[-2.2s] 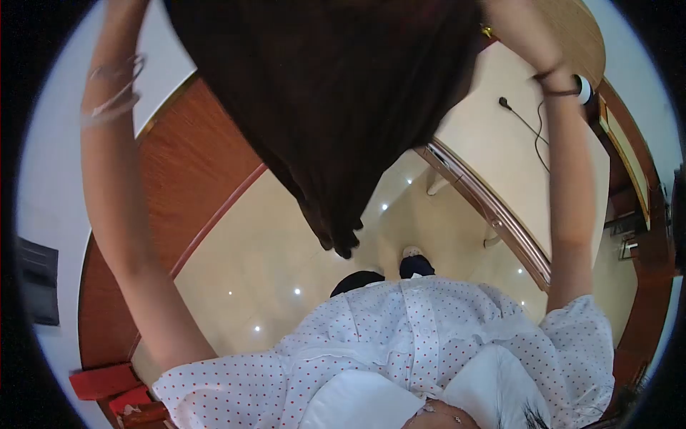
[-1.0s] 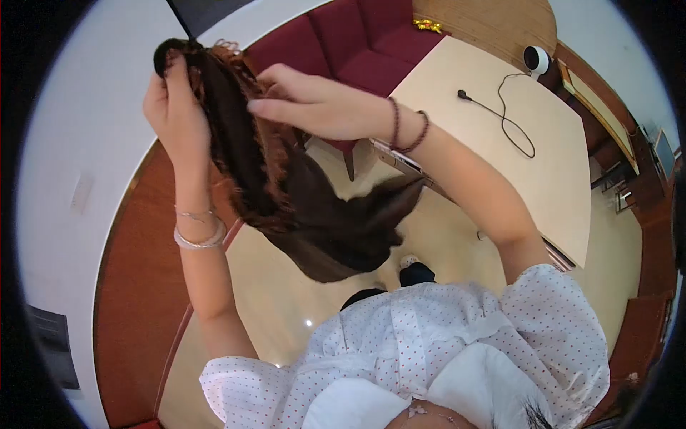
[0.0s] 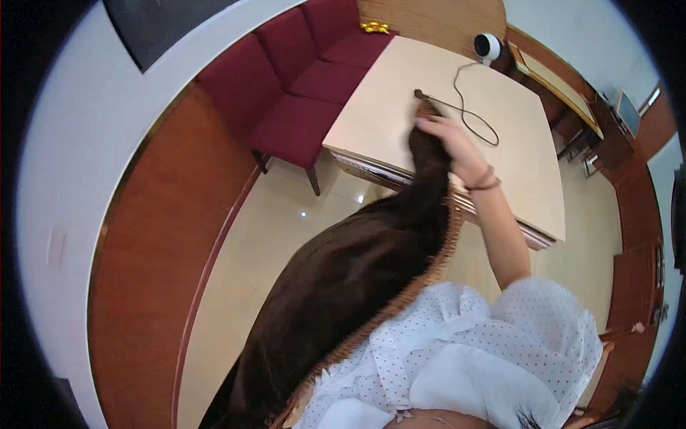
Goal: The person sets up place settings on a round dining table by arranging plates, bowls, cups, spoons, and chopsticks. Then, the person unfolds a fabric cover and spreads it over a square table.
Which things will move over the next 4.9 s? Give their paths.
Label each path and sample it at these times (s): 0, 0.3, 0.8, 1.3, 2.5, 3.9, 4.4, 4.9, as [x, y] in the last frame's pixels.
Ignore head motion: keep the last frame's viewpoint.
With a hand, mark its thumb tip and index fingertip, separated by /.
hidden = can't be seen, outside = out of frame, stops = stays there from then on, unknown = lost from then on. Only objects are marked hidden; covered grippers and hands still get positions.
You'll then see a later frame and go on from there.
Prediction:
dark brown fringed table cover: [332, 284] [310, 295] [305, 129] [508, 24] [457, 120] [485, 142] [518, 152] [540, 163]
left hand: [186, 375]/[184, 370] [201, 317]/[198, 313] [178, 183]/[167, 188] [248, 29]/[240, 38] [292, 132]/[294, 130] [359, 142]/[361, 132] [480, 195]/[468, 179] [529, 208]/[517, 197]
right hand: [422, 125]/[413, 127] [275, 204]/[287, 205] outside [637, 128]/[639, 129] [589, 227]/[586, 227] [559, 218]/[568, 225] [559, 217]/[569, 224] [555, 229]/[563, 225]

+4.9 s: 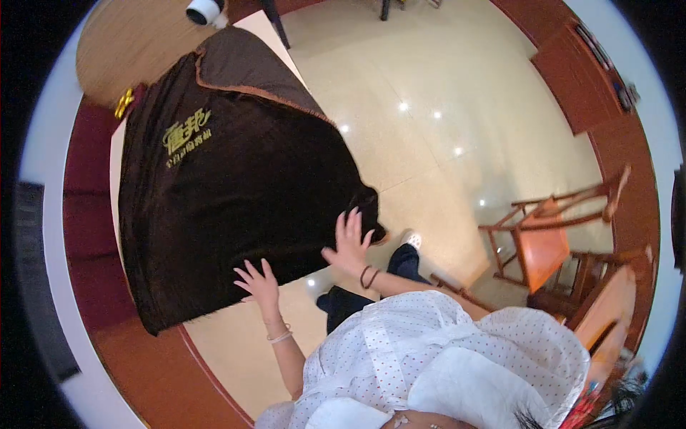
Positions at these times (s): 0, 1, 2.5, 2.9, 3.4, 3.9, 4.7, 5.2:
dark brown fringed table cover: [236, 188] [231, 196] [212, 181] [228, 186] [215, 171] [234, 140] [237, 160] [248, 117]
left hand: [268, 261]/[250, 259] [289, 204]/[265, 213] [238, 76]/[238, 77] [253, 83]/[247, 93] [259, 54]/[257, 56] [303, 38]/[305, 42] [328, 102]/[328, 104] [431, 89]/[426, 96]
right hand: [326, 247]/[346, 214] [432, 87]/[429, 91] [140, 127]/[133, 132] unknown

